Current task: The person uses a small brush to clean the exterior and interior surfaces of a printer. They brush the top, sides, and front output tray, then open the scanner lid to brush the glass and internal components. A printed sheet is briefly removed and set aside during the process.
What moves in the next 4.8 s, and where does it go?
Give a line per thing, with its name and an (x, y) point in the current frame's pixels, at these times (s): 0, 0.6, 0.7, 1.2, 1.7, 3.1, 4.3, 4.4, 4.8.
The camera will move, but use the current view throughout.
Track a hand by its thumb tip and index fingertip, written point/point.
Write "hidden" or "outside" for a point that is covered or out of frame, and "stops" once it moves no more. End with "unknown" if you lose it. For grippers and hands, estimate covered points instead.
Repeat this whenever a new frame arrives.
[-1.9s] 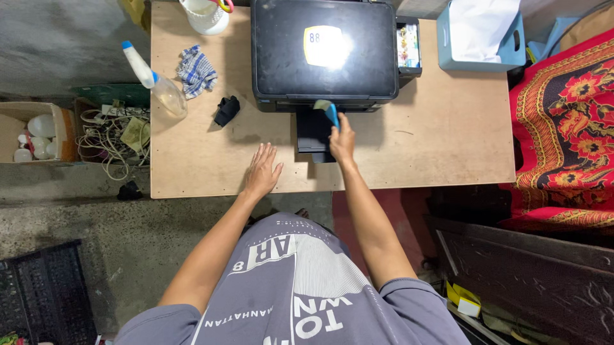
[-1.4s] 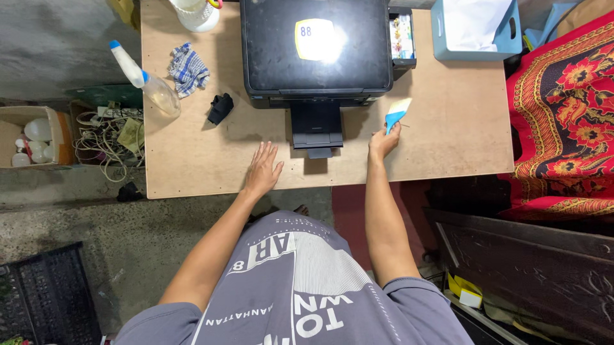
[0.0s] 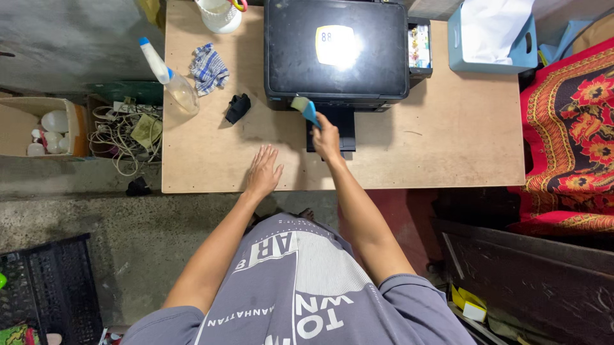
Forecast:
small blue-handled brush: (309, 111) (397, 119) (402, 121) (371, 115) (284, 114) (391, 119) (294, 125) (307, 122) (359, 123)
left hand: (282, 166)/(275, 149) (287, 163)/(281, 147) (288, 164)/(282, 147) (284, 164)/(279, 146) (279, 166)/(273, 148) (288, 166)/(283, 149) (271, 177)/(264, 161) (273, 176)/(266, 160) (283, 170)/(277, 153)
right hand: (316, 126)/(314, 113) (389, 133)/(397, 123) (393, 133)/(402, 125) (360, 124)/(369, 113) (287, 132)/(285, 114) (384, 132)/(392, 122) (301, 133)/(297, 131) (311, 131)/(308, 128) (363, 130)/(368, 124)

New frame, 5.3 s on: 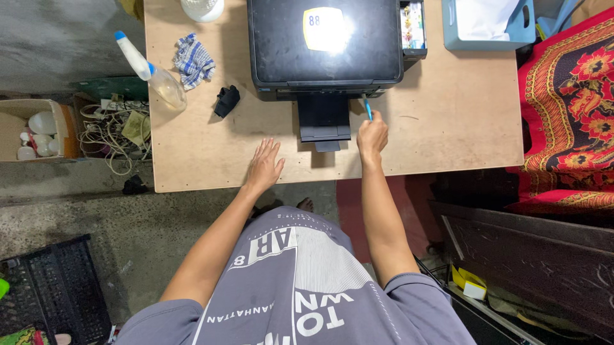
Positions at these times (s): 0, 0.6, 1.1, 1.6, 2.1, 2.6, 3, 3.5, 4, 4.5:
small blue-handled brush: (368, 109) (327, 103) (298, 113) (362, 105) (296, 107) (332, 92) (419, 83) (395, 89) (394, 96) (394, 96)
black scanner lid with sticker and white underside: (325, 34) (325, 34) (325, 34) (325, 34) (325, 34) (325, 34) (325, 34) (325, 34) (333, 20) outside
left hand: (283, 160)/(277, 142) (277, 161)/(270, 145) (278, 161)/(271, 144) (279, 162)/(273, 145) (276, 161)/(269, 144) (294, 151)/(290, 132) (337, 118)/(338, 94) (381, 85)/(384, 66) (349, 79)/(349, 49) (338, 36)/(343, 18)
right hand: (370, 122)/(373, 114) (322, 116)/(327, 113) (309, 121)/(307, 110) (362, 113)/(366, 108) (303, 119)/(304, 113) (342, 107)/(344, 90) (412, 100)/(425, 89) (399, 90)/(405, 82) (362, 82)/(365, 55) (377, 36)/(380, 26)

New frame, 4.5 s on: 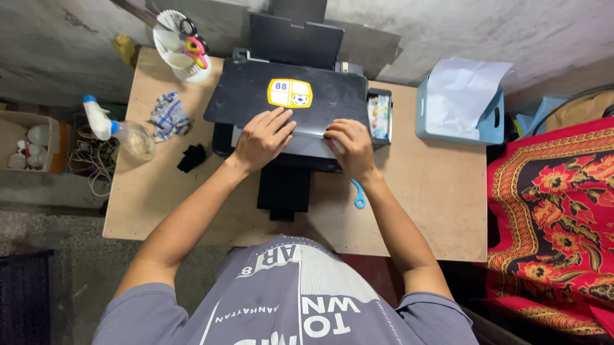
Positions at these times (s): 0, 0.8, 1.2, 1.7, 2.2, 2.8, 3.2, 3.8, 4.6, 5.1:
black scanner lid with sticker and white underside: (288, 96) (312, 28) (310, 25) (308, 26) (301, 28) stops
colorful printed certificate sheets with white back: (305, 146) (305, 146) (305, 146) (305, 146) (305, 146) (282, 115) (278, 114) (293, 123) (379, 105) (501, 84)
left hand: (288, 136)/(292, 122) (305, 23)/outside (302, 17)/outside (302, 23)/outside (298, 130)/(297, 101) (291, 160)/(289, 131) (286, 152)/(288, 122) (254, 129)/(267, 118) (321, 110)/(325, 100) (436, 86)/(439, 76)
right hand: (327, 141)/(328, 134) (351, 15)/outside (347, 15)/outside (344, 29)/outside (321, 127)/(332, 112) (328, 143)/(343, 131) (329, 138)/(338, 131) (385, 133)/(391, 120) (388, 135)/(392, 131) (497, 113)/(504, 110)

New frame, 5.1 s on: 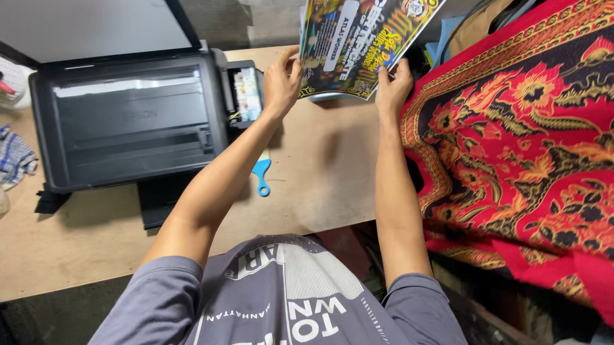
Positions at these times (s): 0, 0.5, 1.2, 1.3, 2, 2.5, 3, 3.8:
small blue-handled brush: (262, 168) (262, 168) (262, 168) (262, 168) (286, 168) (289, 172) (245, 139) (229, 102)
colorful printed certificate sheets with white back: (357, 40) (376, 34) (365, 43) stops
left hand: (297, 62)/(298, 49) (335, 60)/(328, 52) (327, 108)/(323, 84) (319, 121)/(315, 98) (266, 170)/(262, 147) (271, 177)/(275, 150) (242, 144)/(243, 139) (208, 146)/(195, 126)
right hand: (381, 66)/(386, 61) (394, 57)/(398, 50) (360, 97)/(367, 82) (343, 118)/(348, 102) (288, 180)/(297, 164) (297, 177)/(296, 169) (255, 142)/(252, 121) (245, 106)/(232, 98)

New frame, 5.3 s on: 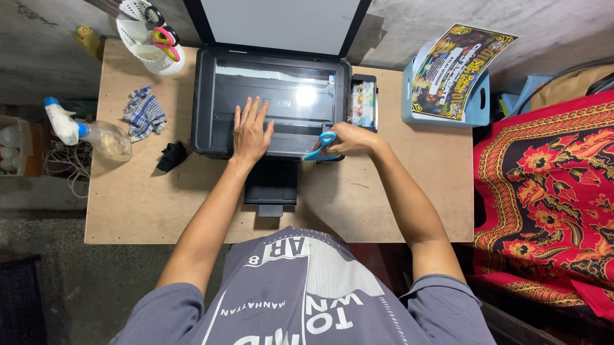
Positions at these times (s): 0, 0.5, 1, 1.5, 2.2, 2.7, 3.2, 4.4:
small blue-handled brush: (319, 149) (303, 69) (289, 117) (290, 89) (262, 112) (252, 90) (236, 76) (227, 72)
left hand: (272, 123)/(265, 103) (253, 119)/(245, 99) (230, 112)/(220, 93) (224, 111)/(215, 92) (219, 118)/(210, 99) (213, 118)/(205, 101) stops
right hand: (328, 151)/(317, 145) (311, 75)/(305, 62) (300, 126)/(292, 117) (302, 97)/(294, 89) (281, 120)/(271, 113) (274, 96)/(265, 89) (257, 86)/(249, 74) (252, 81)/(240, 67)

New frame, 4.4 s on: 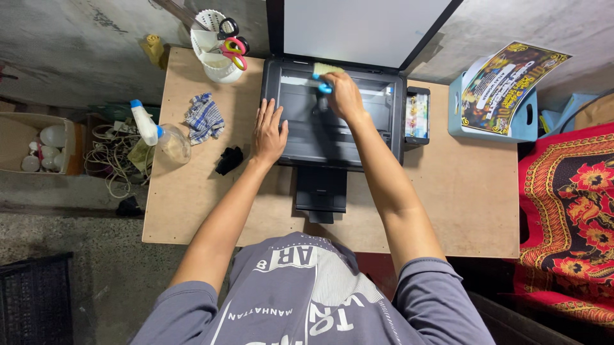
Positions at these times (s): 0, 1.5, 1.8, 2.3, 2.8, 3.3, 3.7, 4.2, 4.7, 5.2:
small blue-handled brush: (324, 80) (295, 124) (297, 140) (297, 76) (281, 143) (291, 65) (269, 108) (279, 112) (278, 80) (278, 151)
left hand: (286, 122)/(280, 106) (260, 123)/(259, 108) (260, 122)/(259, 107) (265, 125)/(264, 110) (256, 125)/(259, 119) (258, 129)/(260, 123) (252, 128)/(261, 123) (253, 126)/(260, 123) (254, 126)/(261, 128) (251, 125)/(257, 121)
right hand: (329, 89)/(320, 76) (300, 131)/(298, 125) (298, 141)/(288, 139) (297, 82)/(291, 69) (289, 152)/(280, 147) (290, 72)/(287, 60) (271, 117)/(272, 111) (280, 116)/(270, 109) (278, 89)/(273, 80) (282, 154)/(271, 148)

